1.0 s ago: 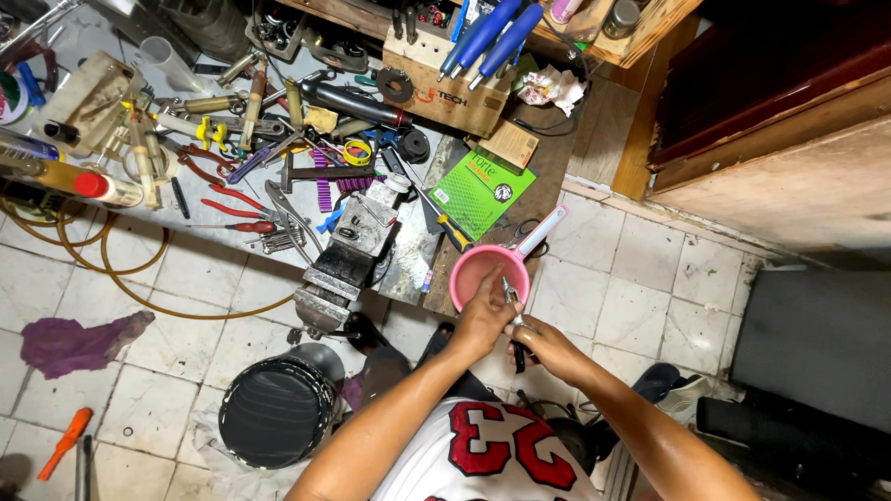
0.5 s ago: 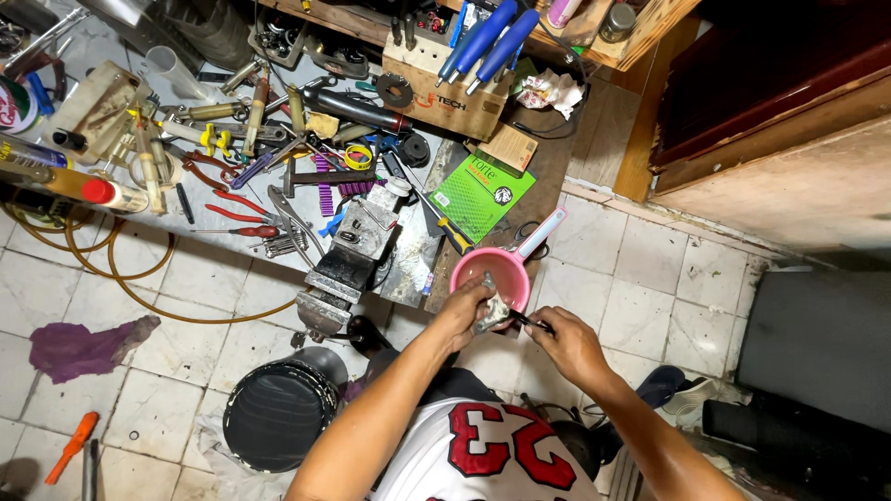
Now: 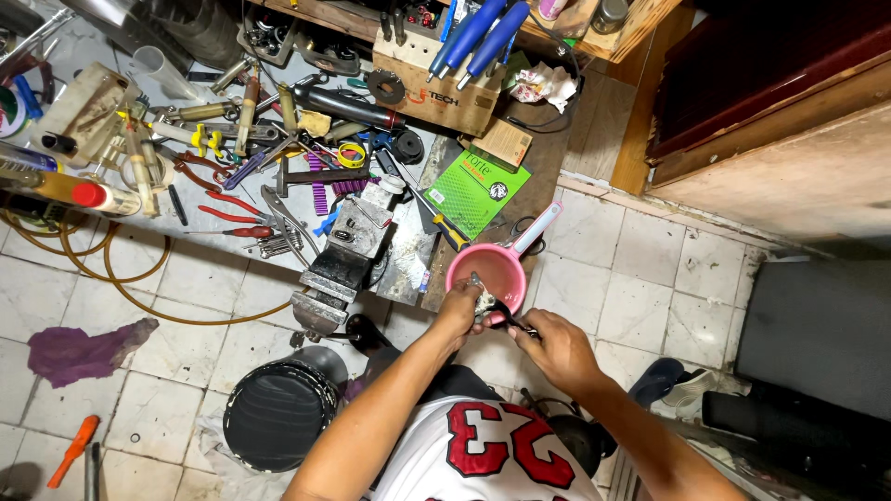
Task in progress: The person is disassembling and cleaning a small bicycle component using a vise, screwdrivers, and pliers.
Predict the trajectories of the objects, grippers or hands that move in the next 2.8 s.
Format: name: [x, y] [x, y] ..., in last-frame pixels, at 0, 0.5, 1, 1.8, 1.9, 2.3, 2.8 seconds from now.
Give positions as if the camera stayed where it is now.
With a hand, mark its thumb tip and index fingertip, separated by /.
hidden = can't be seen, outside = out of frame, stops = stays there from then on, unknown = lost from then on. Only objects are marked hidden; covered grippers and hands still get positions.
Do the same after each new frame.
black-handled metal lever: [518, 324] [512, 323] [519, 285] [523, 293] [519, 302] [526, 291] [519, 305]
small dirty white scrubbing rag: [483, 302] [485, 302] [494, 287] [492, 296] [492, 292] [494, 281] [484, 281]
left hand: [478, 288]/[477, 283] [481, 290]/[481, 286] [492, 288]/[490, 283] [494, 284]/[491, 291] [494, 286]/[492, 289] [494, 282]/[489, 280] [491, 302]/[486, 292]
right hand: [513, 336]/[519, 332] [516, 344]/[521, 328] [528, 295]/[533, 289] [546, 299]/[546, 293] [530, 321]/[531, 307] [540, 303]/[544, 294] [533, 317]/[529, 308]

